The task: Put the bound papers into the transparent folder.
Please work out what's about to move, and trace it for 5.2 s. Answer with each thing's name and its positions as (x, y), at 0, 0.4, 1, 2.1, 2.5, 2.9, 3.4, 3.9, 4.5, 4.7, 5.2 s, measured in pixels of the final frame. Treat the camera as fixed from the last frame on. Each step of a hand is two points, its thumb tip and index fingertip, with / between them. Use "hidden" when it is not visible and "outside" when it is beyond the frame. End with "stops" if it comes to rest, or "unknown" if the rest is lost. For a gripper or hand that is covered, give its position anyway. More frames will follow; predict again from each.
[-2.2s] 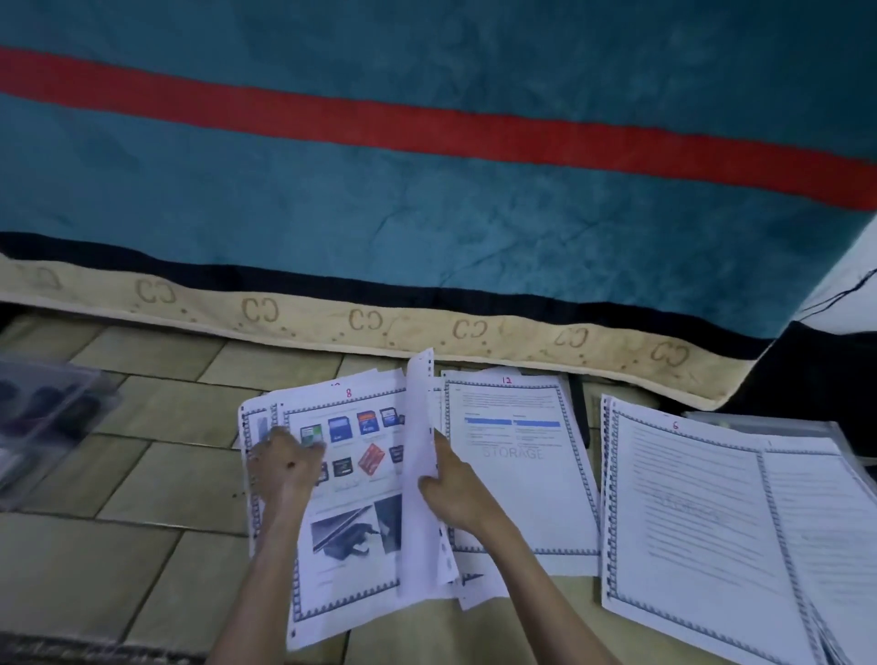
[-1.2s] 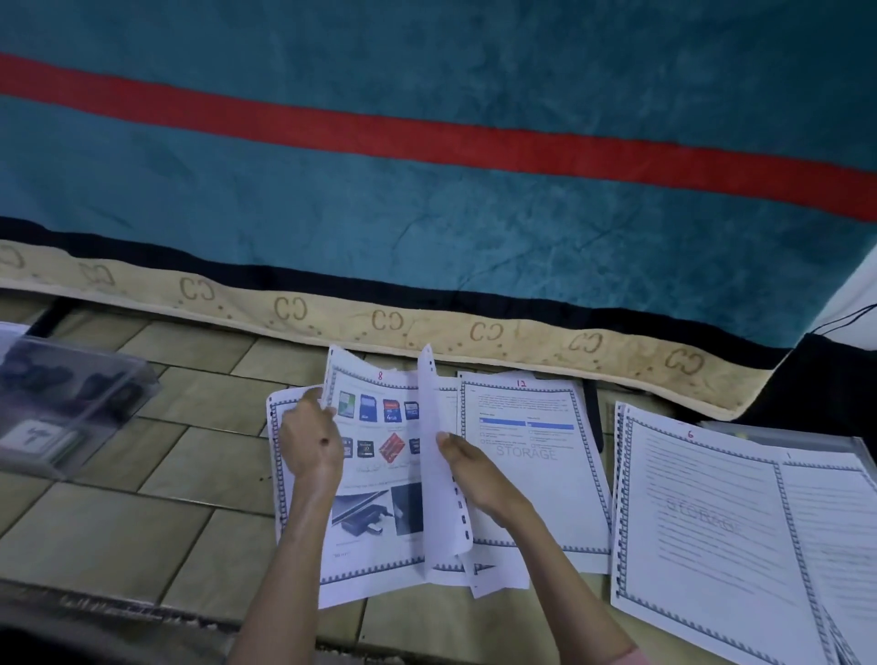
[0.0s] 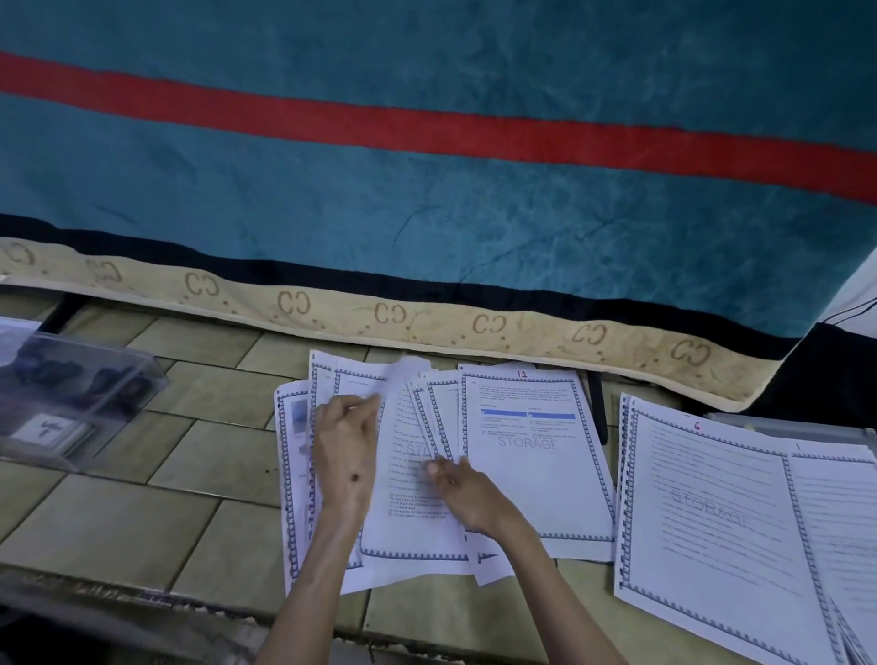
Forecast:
stack of printed pages topped by page 6: (721, 529) (721, 529) (721, 529) (763, 472) (613, 502) (628, 491) (751, 530) stops
page 8 with memory card pictures: (354, 466) (363, 453) (433, 373) (565, 514) hidden hidden hidden hidden hidden hidden hidden
text page 11: (408, 473) (414, 469) (414, 469) (414, 469) (414, 469) (414, 469) (414, 469) (414, 469) (425, 471) stops
left hand: (374, 406)/(378, 396) (330, 374)/(337, 367) (376, 277)/(368, 279) (516, 437)/(509, 432) (584, 454)/(543, 437) (576, 445)/(578, 423) (544, 465)/(528, 429) (420, 427)/(404, 405) (373, 439)/(362, 417) (369, 440)/(365, 424) (384, 403)/(411, 420)
right hand: (431, 461)/(428, 455) (419, 489)/(425, 461) (629, 458)/(628, 445) (819, 494)/(817, 504) (660, 502)/(668, 492) (692, 495)/(696, 485) (826, 547)/(861, 512) (587, 425)/(595, 411) (466, 459)/(466, 422) (509, 446)/(485, 421) (436, 427)/(455, 411)

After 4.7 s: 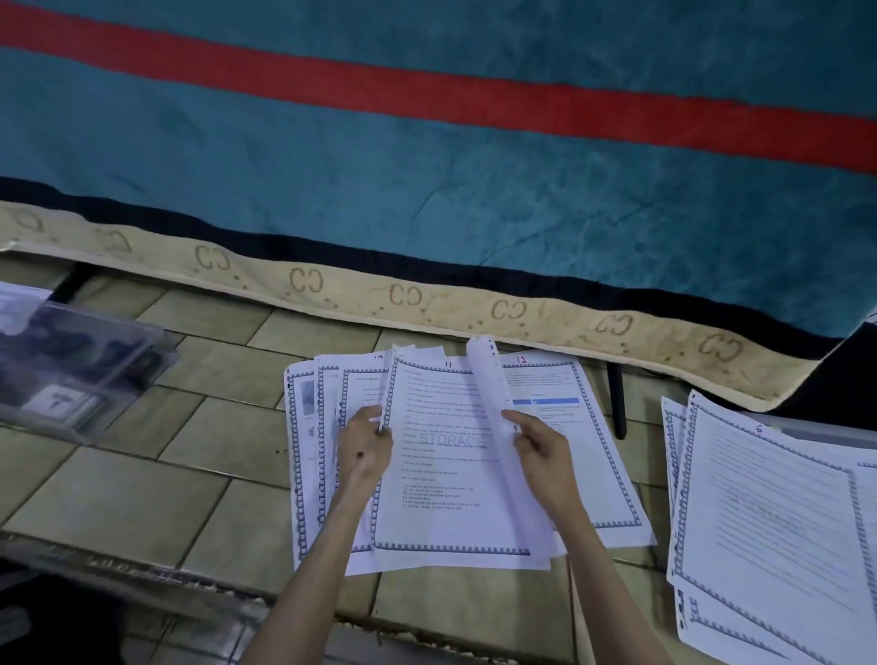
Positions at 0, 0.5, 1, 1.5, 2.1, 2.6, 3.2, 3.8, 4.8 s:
stack of printed pages topped by page 6: (770, 532) (770, 532) (770, 532) (770, 532) (770, 532) (761, 533) (738, 479) (640, 496) (792, 552)
page 9 with monitor picture: (354, 459) (354, 459) (393, 463) (403, 414) (503, 354) (594, 490) (585, 488) hidden hidden
text page 11: (441, 459) (442, 457) (461, 449) (434, 463) (420, 459) (409, 454) stops
left hand: (380, 425)/(377, 408) (398, 389)/(425, 407) (362, 424)/(335, 417) (372, 395)/(386, 399) (453, 287)/(432, 283) (544, 435)/(531, 434) (538, 425)/(534, 425) (600, 460)/(592, 430) (483, 436)/(466, 439)
right hand: (525, 437)/(502, 411) (452, 417)/(471, 400) (462, 450)/(457, 418) (433, 446)/(432, 440) (663, 454)/(652, 439) (789, 582)/(873, 608) (803, 530)/(787, 521) (686, 519)/(679, 503) (530, 471)/(523, 448)

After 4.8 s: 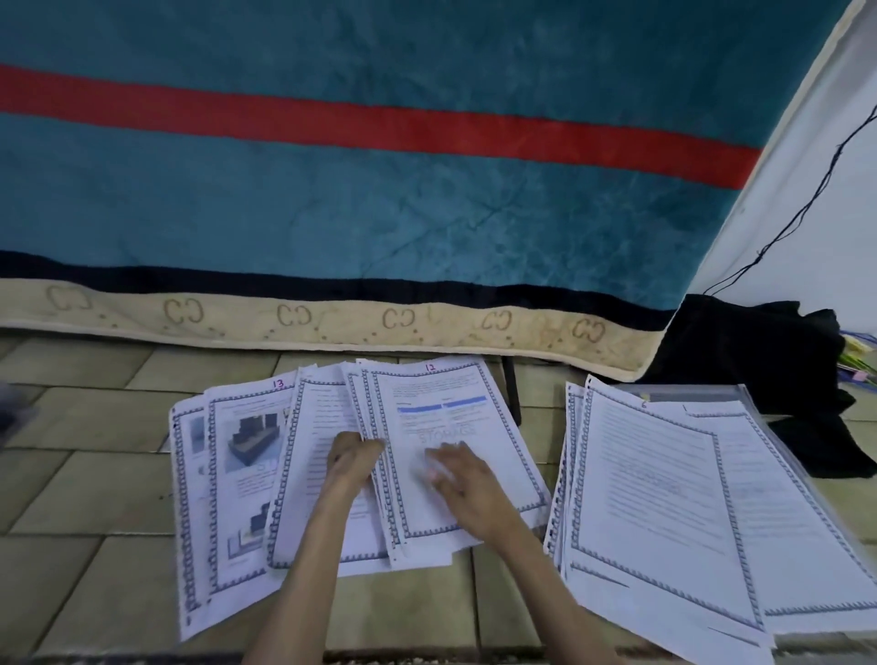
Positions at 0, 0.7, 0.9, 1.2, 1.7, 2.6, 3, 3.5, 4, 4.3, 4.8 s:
stack of printed pages topped by page 6: (658, 500) (658, 500) (658, 500) (658, 500) (658, 500) (658, 500) (658, 507) (629, 462) (467, 480) (470, 475) (466, 367)
mostly blank page 10: hidden (366, 462) (357, 461) (356, 439) (253, 457) (458, 480) (452, 477) (452, 477) hidden hidden hidden
page 12 with blue table: (452, 446) (454, 454) (434, 454) stops
left hand: (385, 444)/(372, 450) (339, 442)/(322, 471) (328, 439)/(307, 431) (343, 422)/(334, 430) (198, 435)/(190, 440) (402, 443)/(379, 439) (598, 460)/(585, 476) (578, 420)/(585, 396) (423, 457)/(383, 431) (422, 446)/(412, 424) (419, 358)/(389, 325)
right hand: (424, 470)/(422, 449) (391, 488)/(407, 458) (380, 495)/(392, 495) (379, 495)/(390, 450) (374, 476)/(365, 487) (668, 453)/(648, 445) (719, 516)/(738, 527) (671, 461)/(667, 465) (515, 462)/(521, 457) (526, 462)/(525, 447) (511, 378)/(517, 353)

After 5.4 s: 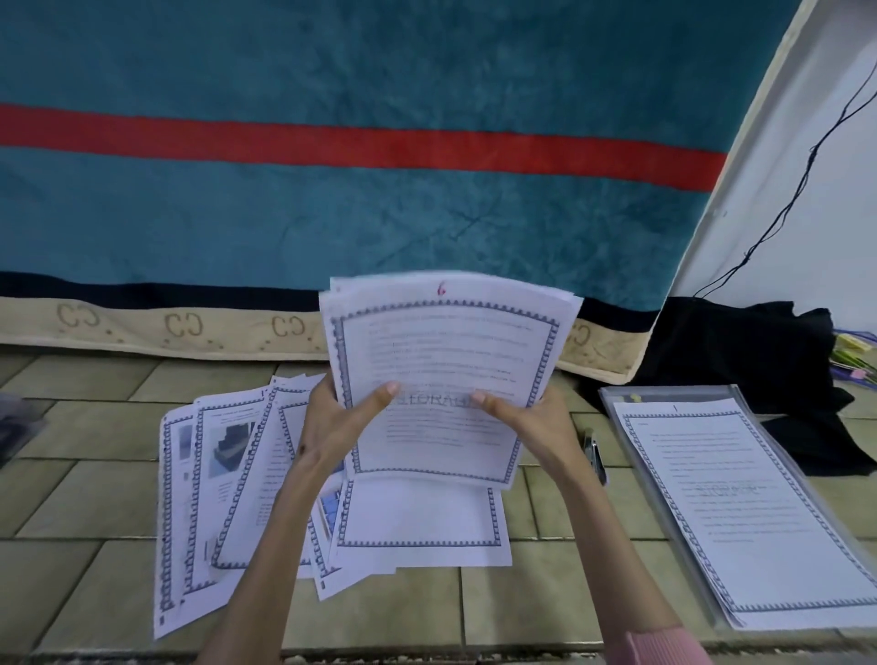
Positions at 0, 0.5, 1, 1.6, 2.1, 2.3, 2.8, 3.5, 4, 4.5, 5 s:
stack of printed pages topped by page 6: (438, 384) (449, 391) (459, 492) (453, 496) (453, 496) (453, 490) (453, 492) (458, 496) (469, 494) stops
left hand: (396, 383)/(384, 366) (405, 399)/(399, 386) (374, 451)/(382, 445) (363, 458)/(364, 429) (412, 405)/(403, 416) (416, 410)/(412, 435) (402, 427)/(392, 434) (390, 432)/(379, 436) (420, 406)/(424, 425) (390, 437)/(384, 443) (401, 446)/(394, 438)
right hand: (473, 400)/(482, 377) (475, 414)/(492, 396) (478, 471)/(502, 433) (435, 465)/(433, 474) (454, 457)/(465, 463) (452, 445)/(460, 461) (485, 438)/(464, 430) (481, 438)/(507, 451) (445, 431)/(442, 436) (502, 434)/(532, 449) (492, 434)/(508, 397)

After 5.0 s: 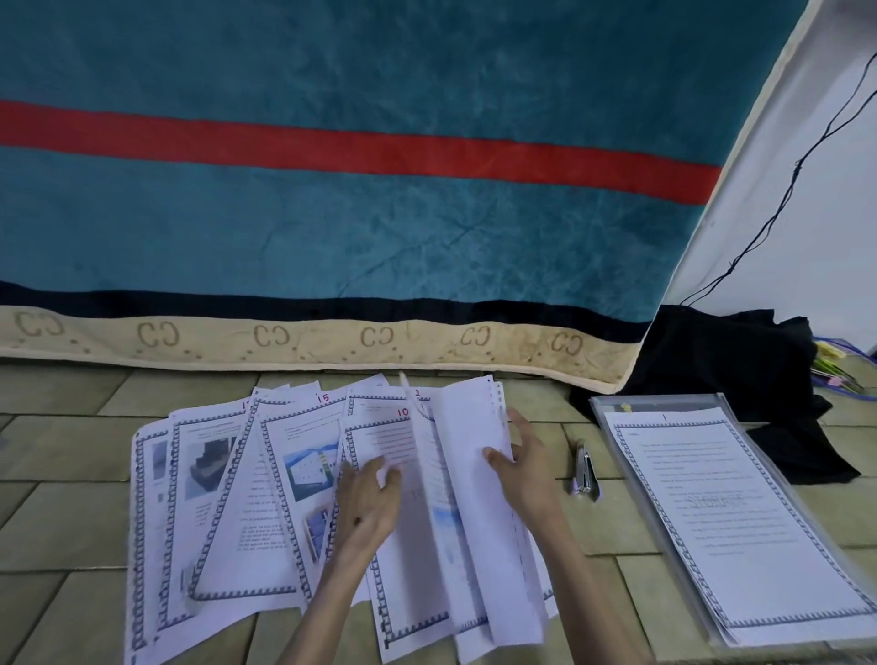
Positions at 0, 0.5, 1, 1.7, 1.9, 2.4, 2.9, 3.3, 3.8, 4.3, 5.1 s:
stack of printed pages topped by page 6: (459, 518) (468, 524) (450, 376) (443, 415) (443, 416) (450, 460) (461, 477) (458, 468) (451, 473) (468, 480) (469, 482)
small metal and purple stapler: (584, 473) (584, 473) (584, 473) (584, 473) (584, 473) (584, 473) (584, 473) (584, 473) (584, 463) (596, 394) (561, 349)
left hand: (391, 462)/(383, 453) (404, 479)/(381, 455) (390, 376)/(371, 354) (404, 436)/(392, 428) (409, 451)/(393, 436) (408, 410)/(410, 411) (421, 419)/(425, 413) (424, 408)/(424, 400) (414, 414)/(420, 405) (430, 420)/(433, 416) (433, 419)/(441, 413)
right hand: (486, 449)/(501, 410) (430, 485)/(432, 474) (493, 411)/(504, 380) (470, 454)/(482, 429) (469, 457)/(480, 433) (482, 481)/(485, 462) (492, 509)/(490, 477) (487, 495)/(486, 466) (551, 462)/(573, 473) (606, 372)/(610, 389) (584, 319)/(558, 321)

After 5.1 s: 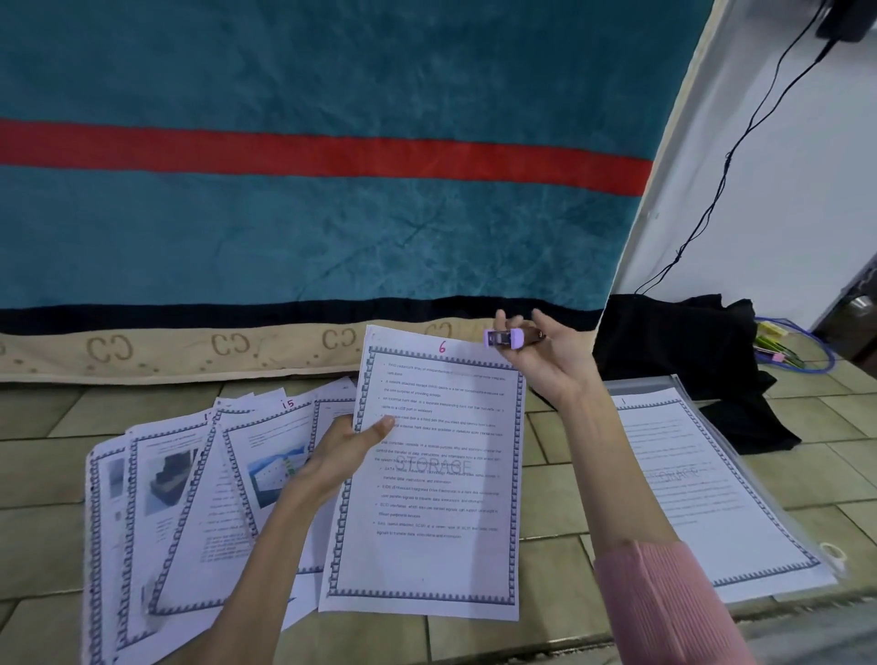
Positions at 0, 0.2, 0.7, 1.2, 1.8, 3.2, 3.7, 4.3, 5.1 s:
stack of printed pages topped by page 6: (432, 473) (437, 476) (446, 476) (453, 478) (470, 480) (418, 497) (584, 435) (667, 477) (651, 456)
small metal and purple stapler: (513, 337) (503, 334) (478, 323) (469, 322) (453, 310) (532, 459) (531, 464) stops
left hand: (395, 414)/(402, 408) (402, 414)/(410, 407) (412, 414)/(421, 410) (423, 418)/(431, 411) (441, 416)/(445, 410) (381, 455)/(384, 447) (525, 399)/(525, 386) (632, 451)/(598, 429) (302, 467)/(282, 448)
right hand: (534, 308)/(511, 311) (533, 302)/(501, 307) (485, 261)/(481, 297) (478, 251)/(458, 311) (483, 251)/(436, 315) (509, 452)/(515, 481) (635, 414)/(644, 393) (670, 446)/(685, 443) (404, 453)/(403, 437)

